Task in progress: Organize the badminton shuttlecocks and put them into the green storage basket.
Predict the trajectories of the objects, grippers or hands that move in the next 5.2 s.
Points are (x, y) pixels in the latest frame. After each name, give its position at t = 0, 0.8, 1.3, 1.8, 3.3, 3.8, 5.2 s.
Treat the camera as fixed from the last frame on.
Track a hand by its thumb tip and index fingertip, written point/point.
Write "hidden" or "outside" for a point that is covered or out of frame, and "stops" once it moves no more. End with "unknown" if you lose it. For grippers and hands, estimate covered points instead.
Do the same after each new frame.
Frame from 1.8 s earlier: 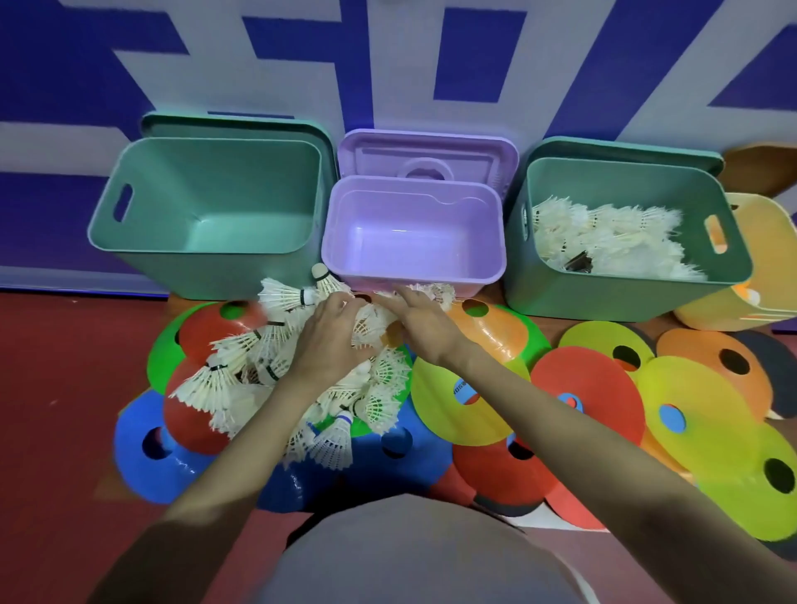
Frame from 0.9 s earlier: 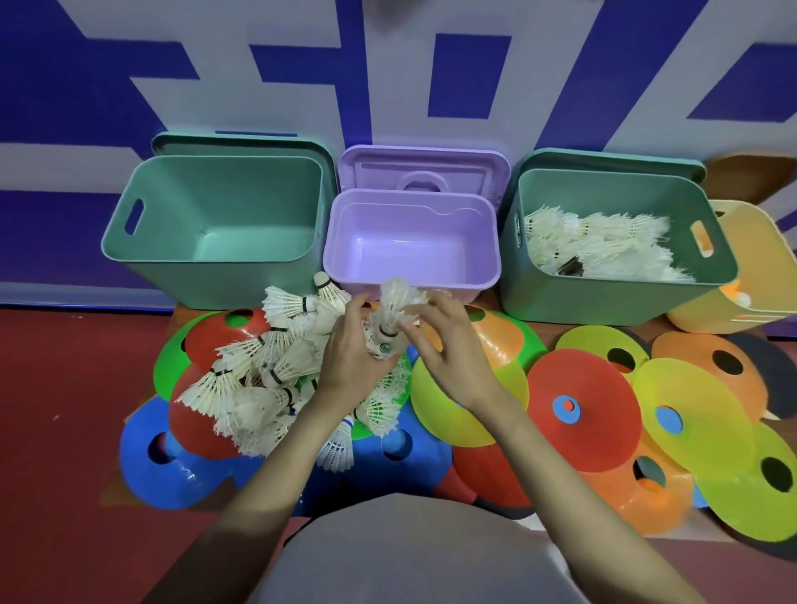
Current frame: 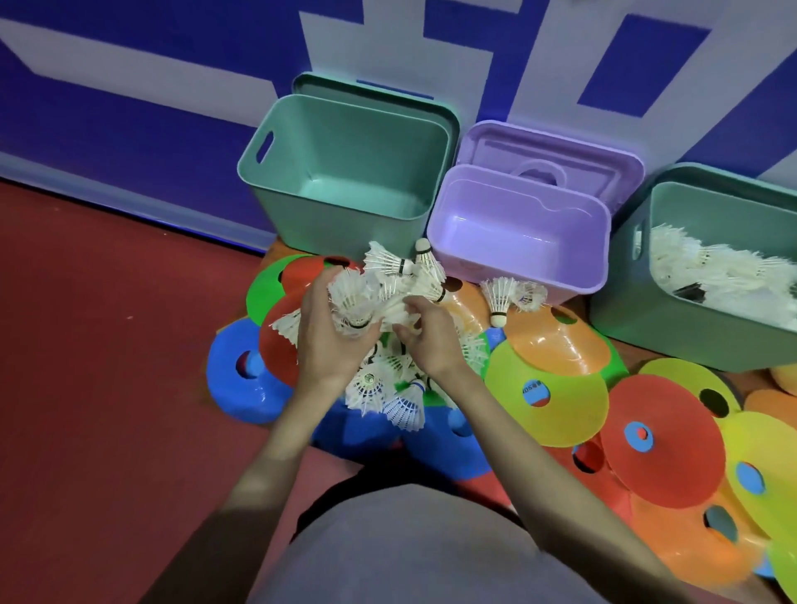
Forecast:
stack of white shuttlecocks: (352, 300) (399, 308) (407, 307) (398, 288) (611, 283) outside (794, 312)
white shuttlecock: (397, 311) (420, 276) hidden hidden hidden hidden hidden
left hand: (377, 320)/(341, 272) (413, 336)/(394, 283) (419, 331)/(402, 271) (403, 320)/(382, 270) (588, 317)/(590, 242) (791, 308)/outside (778, 311)/(777, 293)
right hand: (396, 328)/(405, 300) (443, 284)/(436, 271) (440, 306)/(421, 290) (449, 333)/(462, 321) (667, 293)/(667, 286) outside outside

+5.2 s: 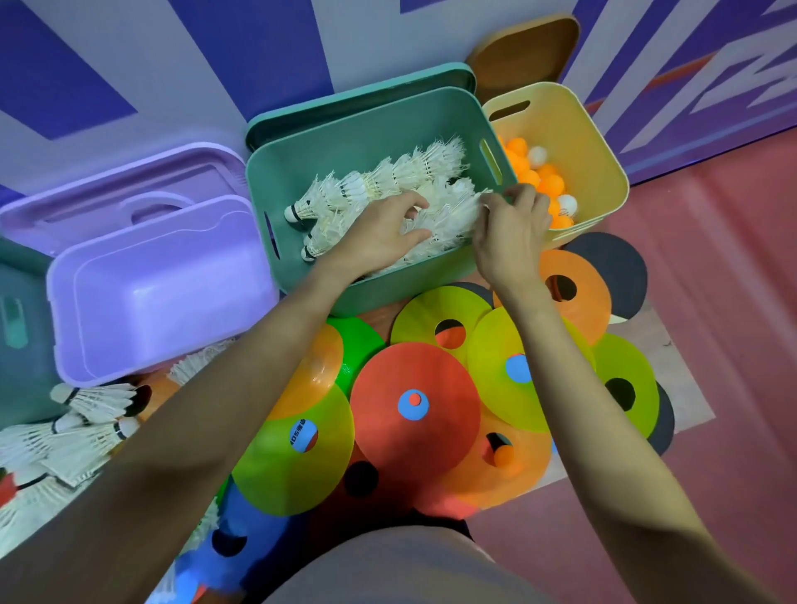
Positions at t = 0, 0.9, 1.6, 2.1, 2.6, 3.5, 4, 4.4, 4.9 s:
stack of white shuttlecocks: hidden hidden hidden (101, 490) (81, 513) (121, 518) (71, 508) (56, 521) (69, 513)
white shuttlecock: hidden hidden (135, 479) (129, 475) (221, 460) (90, 512) hidden hidden hidden
white shuttlecock: (191, 517) (191, 517) (191, 517) (191, 517) (191, 517) (191, 517) (191, 517) (177, 519) (35, 507)
left hand: (427, 231)/(425, 205) (189, 406)/(187, 382) (123, 518)/(86, 467) (111, 503)/(80, 465) (104, 521)/(68, 482) (143, 529)/(101, 490) (101, 530)/(55, 503) (80, 542)/(35, 509) (86, 537)/(39, 496)
right hand: (489, 209)/(488, 201) (286, 404)/(283, 372) (143, 521)/(159, 473) (134, 481)/(149, 463) (231, 482)/(248, 428) (108, 546)/(127, 524) (153, 524)/(162, 485) (171, 539)/(191, 541) (45, 547)/(45, 542)

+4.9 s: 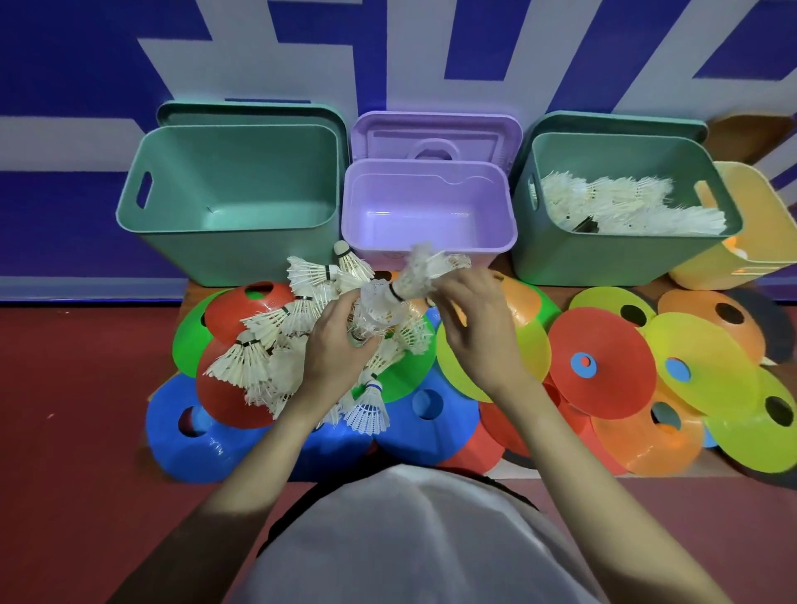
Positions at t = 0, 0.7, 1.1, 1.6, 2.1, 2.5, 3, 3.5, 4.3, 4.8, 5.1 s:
stack of white shuttlecocks: (374, 311) (344, 306) (340, 308) (369, 305) (363, 289) (369, 291) (428, 284) (591, 230) (659, 165) (626, 182) (629, 182)
white shuttlecock with blue band: (367, 411) (367, 411) (397, 368) (398, 283) hidden hidden hidden hidden hidden hidden hidden
white shuttlecock: (413, 334) (413, 334) (413, 334) (413, 334) (413, 334) (408, 329) (512, 247) hidden hidden hidden hidden
left hand: (377, 334)/(360, 291) (356, 340)/(337, 307) (351, 341)/(331, 307) (370, 335)/(355, 293) (357, 331)/(342, 293) (366, 332)/(346, 295) (409, 328)/(390, 291) (516, 274)/(504, 235) (572, 198)/(576, 181) (551, 206)/(565, 184) (558, 203)/(563, 194)
right hand: (438, 293)/(432, 292) (372, 393)/(378, 366) (412, 353)/(419, 364) (411, 284)/(423, 309) (423, 286)/(420, 290) (408, 345)/(419, 353) (526, 262)/(521, 273) (606, 244)/(600, 257) (662, 172)/(662, 155) (627, 196)/(626, 182) (623, 192)/(630, 174)

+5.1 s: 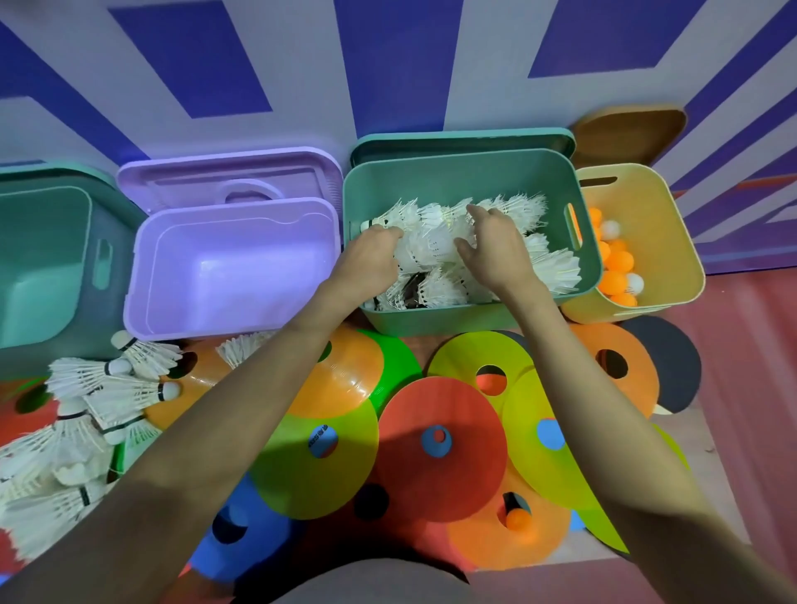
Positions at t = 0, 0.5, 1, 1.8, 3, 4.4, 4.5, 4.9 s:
stack of white shuttlecocks: (430, 247) (376, 287) (376, 287) hidden hidden hidden hidden hidden
stack of white shuttlecocks: hidden hidden hidden (135, 394) (122, 411) (94, 391) (86, 396) outside
white shuttlecock: (240, 350) (240, 350) (240, 350) (226, 382) hidden hidden hidden hidden
left hand: (381, 258)/(393, 240) (312, 287)/(319, 262) (140, 390)/(138, 359) (135, 413)/(117, 367) (157, 439)/(115, 377) (124, 412)/(88, 372) (113, 417)/(81, 378) (13, 441)/outside
right hand: (460, 236)/(473, 209) (397, 292)/(407, 252) (254, 396)/(246, 367) (227, 386)/(222, 388) (164, 436)/(132, 408) (103, 403)/(108, 396) (94, 413)/(99, 400) (82, 403)/(51, 366)

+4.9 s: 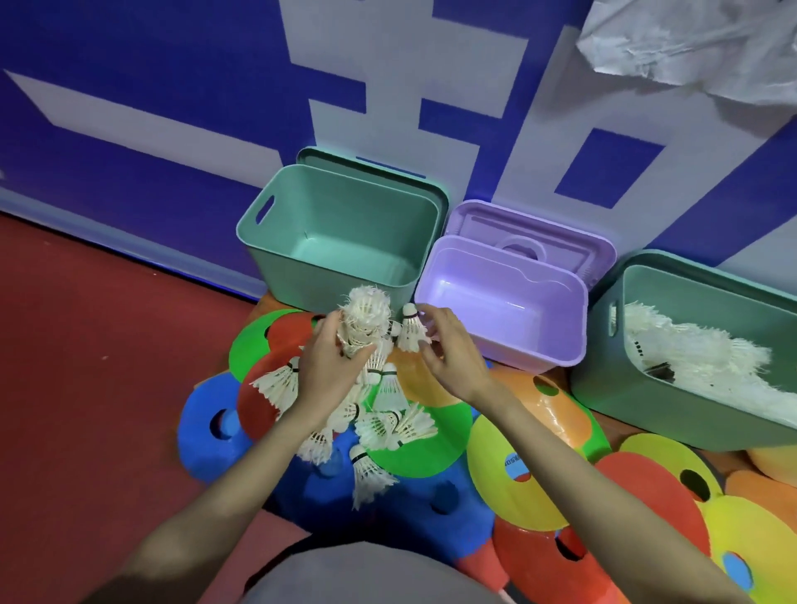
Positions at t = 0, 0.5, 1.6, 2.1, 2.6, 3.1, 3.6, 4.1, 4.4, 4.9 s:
stack of white shuttlecocks: (364, 319) (314, 323) (352, 303) (369, 314) (456, 332) (612, 401) outside outside outside (786, 344)
white shuttlecock: (389, 390) (389, 390) (389, 390) (389, 390) (552, 330) (660, 404) hidden hidden hidden hidden
left hand: (379, 344)/(356, 329) (333, 350)/(307, 320) (351, 339)/(333, 304) (362, 349)/(350, 310) (434, 364)/(430, 320) (564, 417)/(574, 373) (746, 371)/(755, 327) (789, 360)/(795, 324) outside (751, 359)/(742, 328)
right hand: (423, 340)/(417, 306) (363, 329)/(364, 330) (394, 317)/(393, 306) (402, 399)/(406, 380) (573, 346)/(567, 349) (664, 411)/(671, 419) outside outside outside outside

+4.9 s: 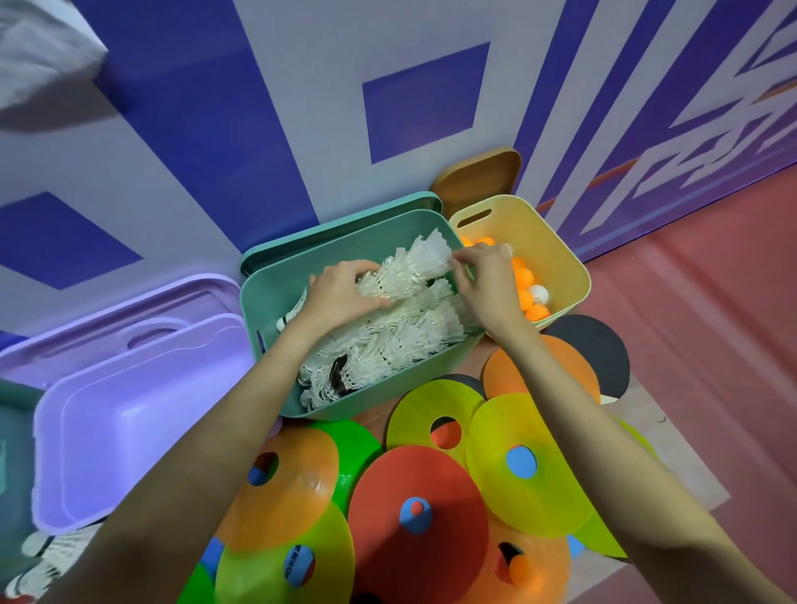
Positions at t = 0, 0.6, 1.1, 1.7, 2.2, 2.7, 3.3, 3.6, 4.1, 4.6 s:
stack of white shuttlecocks: (406, 268) (414, 294) (392, 323) hidden hidden hidden hidden hidden hidden hidden
left hand: (397, 300)/(382, 264) (390, 303)/(390, 293) (284, 361)/(288, 338) outside outside outside outside outside outside outside
right hand: (455, 259)/(449, 258) (448, 287)/(455, 281) (353, 393)/(357, 365) outside/(178, 597) outside outside outside outside outside outside

